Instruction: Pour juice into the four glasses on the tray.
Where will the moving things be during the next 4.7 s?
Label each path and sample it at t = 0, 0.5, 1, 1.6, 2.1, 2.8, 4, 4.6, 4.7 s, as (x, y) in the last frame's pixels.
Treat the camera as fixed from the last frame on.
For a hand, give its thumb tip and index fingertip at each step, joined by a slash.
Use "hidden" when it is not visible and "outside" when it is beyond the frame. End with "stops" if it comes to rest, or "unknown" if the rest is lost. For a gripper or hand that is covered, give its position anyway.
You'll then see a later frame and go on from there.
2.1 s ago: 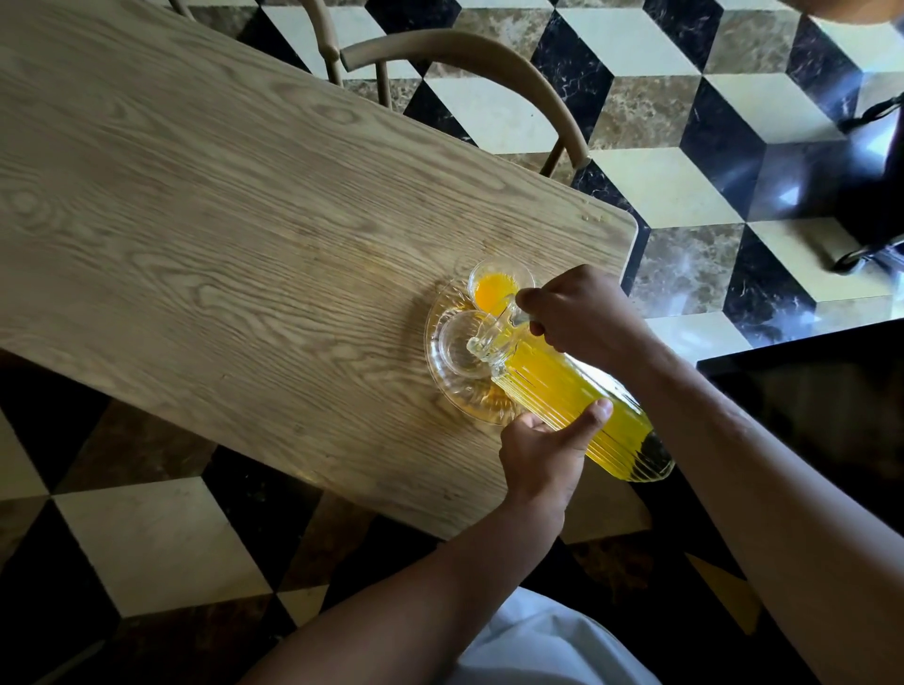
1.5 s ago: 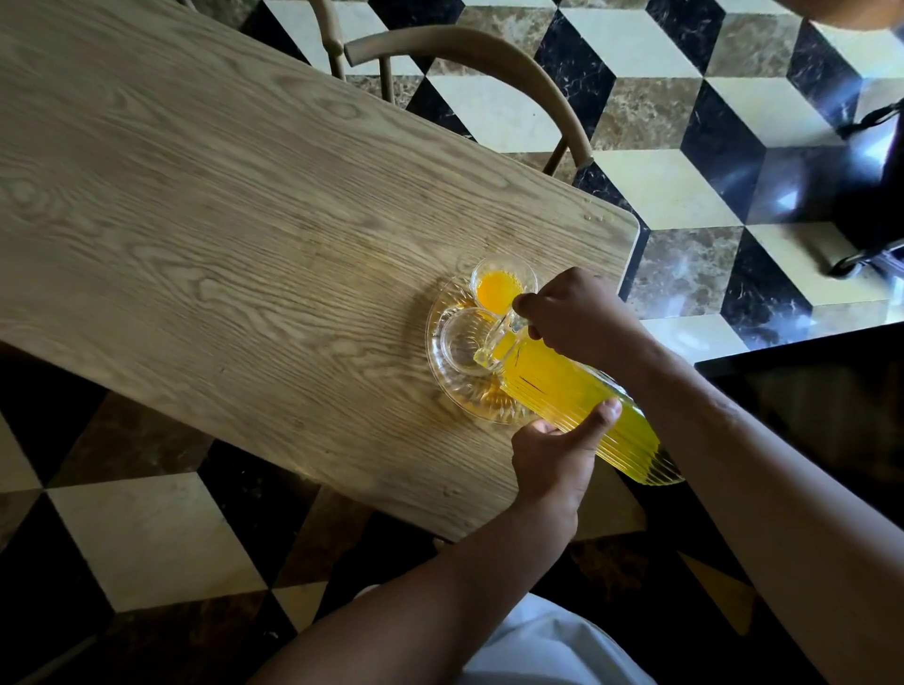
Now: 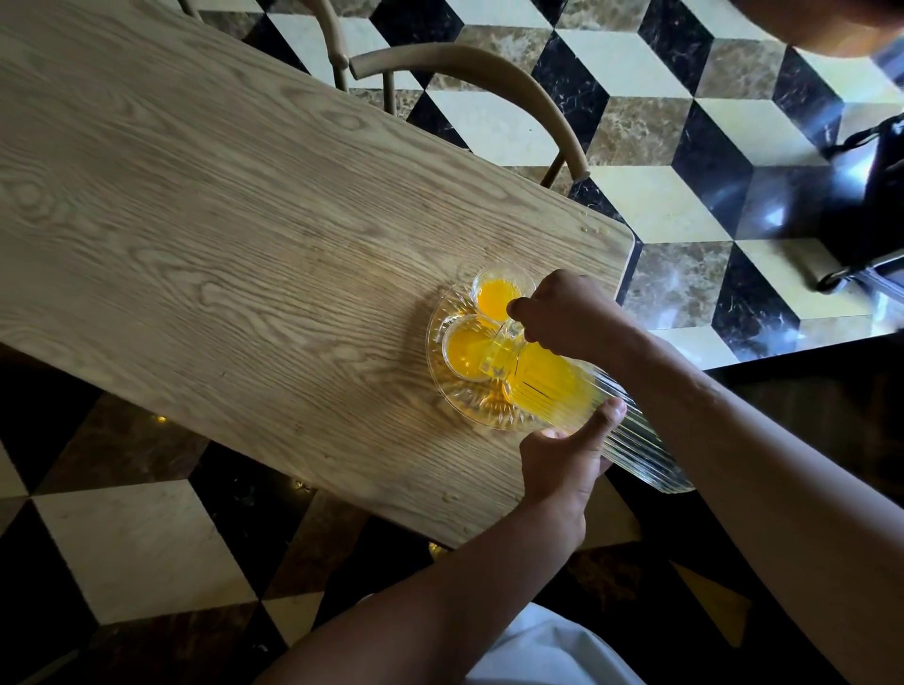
ribbed glass pitcher: (576, 400) (573, 393) (573, 394) (562, 386) (557, 384) (596, 441) (383, 415) (367, 239) (369, 241)
left hand: (638, 404)/(589, 431) (631, 391)/(593, 422) (642, 395)/(600, 425) (638, 394)/(618, 413) (631, 403)/(624, 413) (622, 478)/(558, 466) (399, 462)/(363, 395) (341, 300)/(362, 233) (342, 295)/(370, 230)
right hand: (516, 307)/(530, 333) (512, 303)/(526, 326) (511, 305)/(525, 326) (507, 307)/(514, 324) (504, 294)/(511, 313) (619, 347)/(612, 395) (411, 381)/(396, 449) (320, 299)/(330, 298) (316, 299)/(326, 292)

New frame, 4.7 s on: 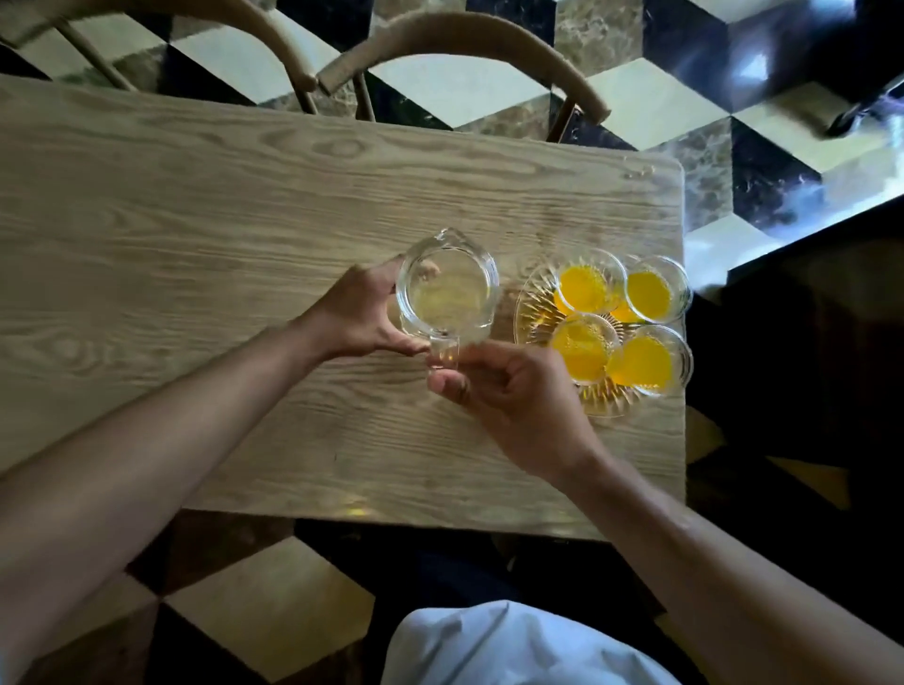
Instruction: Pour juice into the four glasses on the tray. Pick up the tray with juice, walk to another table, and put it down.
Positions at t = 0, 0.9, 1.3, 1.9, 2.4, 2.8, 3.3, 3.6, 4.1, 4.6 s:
ribbed glass pitcher: (448, 290) (441, 268) (437, 265) (432, 280) stops
left hand: (429, 350)/(430, 270) (408, 330)/(428, 265) (404, 342)/(419, 257) (427, 401)/(378, 301) (635, 534)/(597, 443) (546, 417)/(539, 384) (500, 352)/(495, 339) (497, 334)/(487, 328) (510, 313)/(495, 310) (517, 326)/(506, 321)
right hand: (439, 383)/(441, 368) (418, 339)/(423, 326) (420, 339)/(433, 325) (595, 396)/(593, 352) (822, 501)/(802, 420) (763, 430)/(766, 392) (710, 366)/(716, 351) (686, 346)/(688, 342) (668, 336)/(671, 347) (660, 336)/(666, 352)

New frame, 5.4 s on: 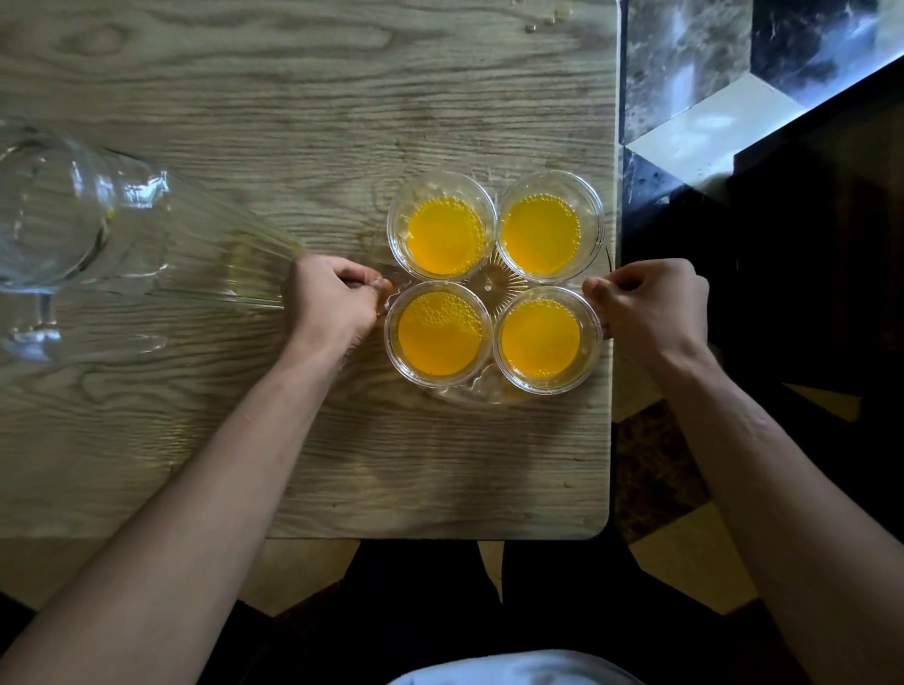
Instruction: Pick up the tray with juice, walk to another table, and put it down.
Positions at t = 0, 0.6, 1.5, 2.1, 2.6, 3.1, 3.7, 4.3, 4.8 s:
round glass tray with four cups: (492, 287) (498, 344) (472, 454) (385, 595) outside outside outside outside outside
left hand: (385, 284)/(386, 278) (378, 337)/(378, 333) (340, 486)/(331, 474) (274, 659)/(271, 657) outside outside outside outside outside
right hand: (591, 277)/(592, 292) (606, 331)/(609, 342) (592, 402)/(606, 413) (489, 480)/(517, 481) (315, 582)/(349, 578) outside outside outside outside

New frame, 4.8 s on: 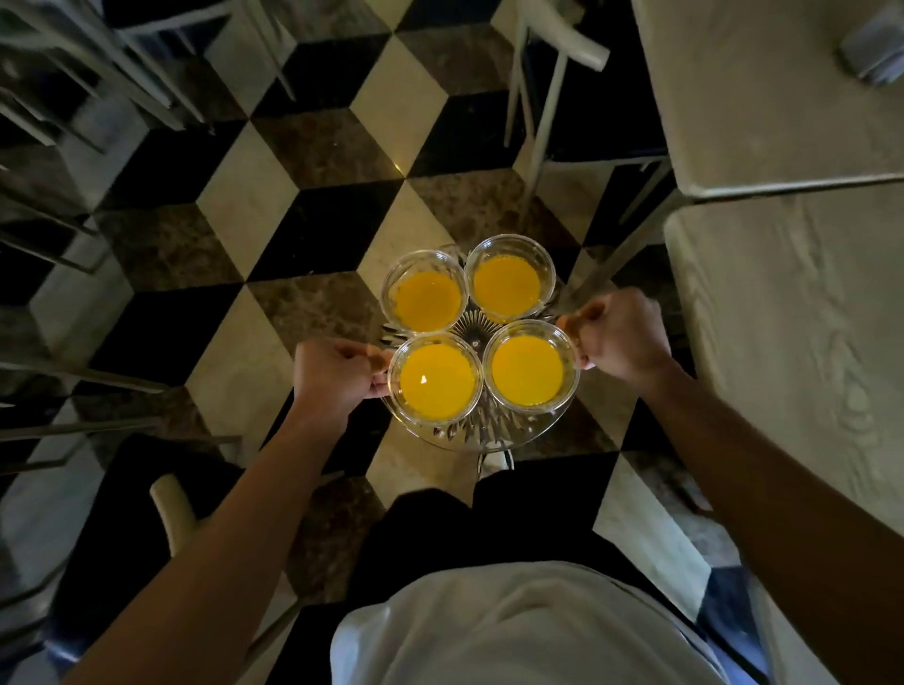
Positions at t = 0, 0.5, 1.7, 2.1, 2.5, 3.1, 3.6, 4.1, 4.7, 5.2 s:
round glass tray with four cups: (475, 342) (437, 213) outside outside outside outside outside outside outside outside
left hand: (363, 372)/(382, 363) (324, 232)/(342, 222) outside outside outside outside outside outside outside outside
right hand: (566, 319)/(572, 332) (515, 192)/(522, 201) outside outside outside outside outside outside outside outside

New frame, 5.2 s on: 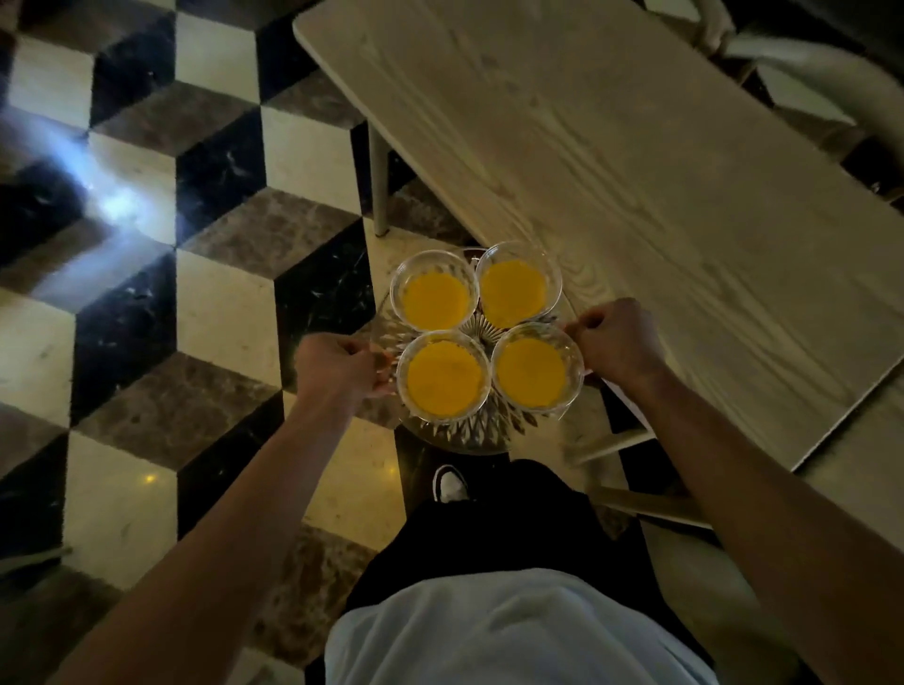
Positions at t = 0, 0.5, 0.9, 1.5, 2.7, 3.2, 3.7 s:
round glass tray with four cups: (477, 346) (507, 258) (537, 186) (570, 112) (591, 138) (583, 144) (583, 145)
left hand: (373, 360)/(383, 359) (414, 254)/(425, 255) (446, 172)/(456, 173) (492, 83)/(507, 83) (533, 93)/(549, 92) (527, 97)/(544, 99) (528, 102)/(545, 102)
right hand: (560, 326)/(574, 350) (587, 251)/(598, 270) (613, 188)/(619, 198) (634, 137)/(630, 151) (636, 177)/(627, 184) (629, 184)/(620, 188) (627, 183)/(617, 189)

